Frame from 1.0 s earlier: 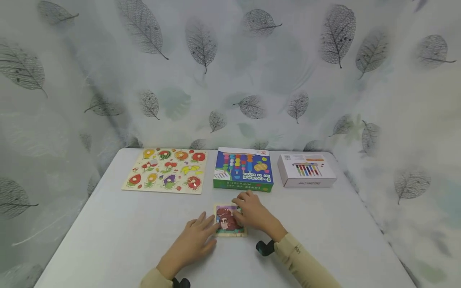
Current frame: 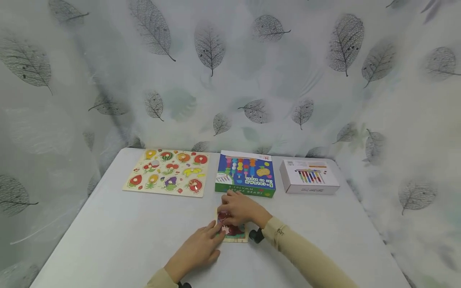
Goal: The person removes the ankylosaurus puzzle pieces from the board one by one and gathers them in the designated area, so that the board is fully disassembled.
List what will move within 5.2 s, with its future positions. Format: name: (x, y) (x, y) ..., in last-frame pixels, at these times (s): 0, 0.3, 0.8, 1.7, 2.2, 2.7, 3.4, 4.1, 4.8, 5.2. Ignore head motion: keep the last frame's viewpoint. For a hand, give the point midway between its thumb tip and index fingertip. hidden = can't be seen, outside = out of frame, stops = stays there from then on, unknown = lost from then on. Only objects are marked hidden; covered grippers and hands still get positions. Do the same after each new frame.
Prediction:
purple and maroon corner puzzle piece: (223, 215) (222, 215) (222, 214) (259, 208) (254, 211) (254, 210) hidden hidden hidden hidden
right hand: (221, 219) (221, 220) (221, 215) (259, 204) (254, 206) (250, 204) (227, 215) stops

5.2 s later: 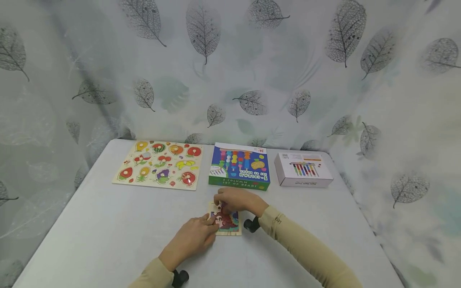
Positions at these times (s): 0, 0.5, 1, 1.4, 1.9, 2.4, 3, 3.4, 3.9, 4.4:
pink and maroon edge puzzle piece: (224, 207) (226, 207) (235, 206) (253, 200) (265, 199) (266, 198) (264, 204) stops
right hand: (221, 210) (226, 209) (240, 207) (257, 202) (270, 199) (271, 196) (270, 202) (268, 203) (267, 201) (264, 198)

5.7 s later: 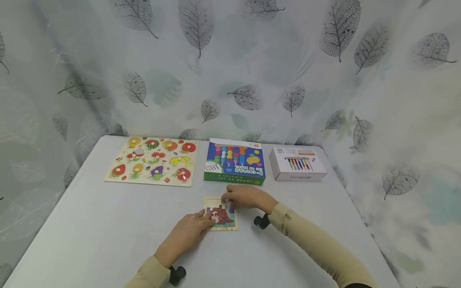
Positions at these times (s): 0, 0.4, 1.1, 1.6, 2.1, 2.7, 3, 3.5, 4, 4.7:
lavender and green corner puzzle piece: (229, 203) (229, 203) (229, 203) (229, 203) (229, 202) (232, 201) (236, 201) (258, 199) (270, 199) (275, 204)
right hand: (228, 206) (228, 205) (227, 205) (228, 205) (228, 205) (230, 202) (237, 198) (256, 195) (270, 194) (275, 199)

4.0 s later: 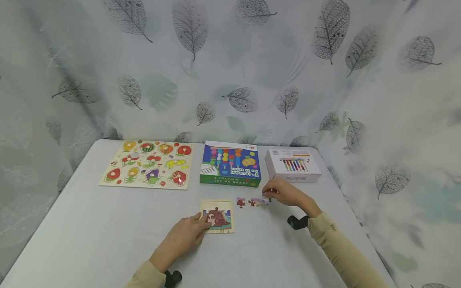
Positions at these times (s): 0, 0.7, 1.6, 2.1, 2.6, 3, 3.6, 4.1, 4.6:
right hand: (265, 195) (271, 200) (265, 196) (216, 209) (211, 215) stops

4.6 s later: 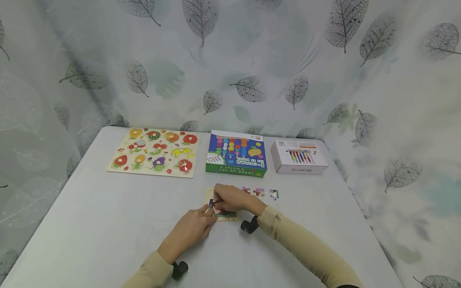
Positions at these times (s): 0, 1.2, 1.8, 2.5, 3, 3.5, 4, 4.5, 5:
blue and maroon edge puzzle piece: (213, 203) (251, 189) (247, 202) stops
right hand: (217, 204) (255, 189) (250, 200) (248, 200) (250, 184) (232, 190) (223, 202) stops

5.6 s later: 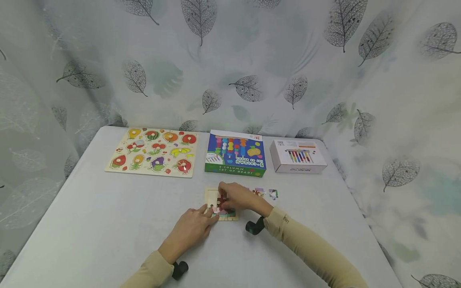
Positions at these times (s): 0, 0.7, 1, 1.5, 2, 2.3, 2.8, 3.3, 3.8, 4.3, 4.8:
maroon cross-shaped puzzle piece: (222, 201) (222, 204) (221, 204) (220, 204) (221, 205) (230, 190) (262, 197) (260, 204) (259, 203) (259, 204) hidden
right hand: (222, 202) (223, 205) (222, 204) (220, 203) (222, 204) (231, 189) (264, 193) (262, 198) (260, 198) (261, 198) (241, 198)

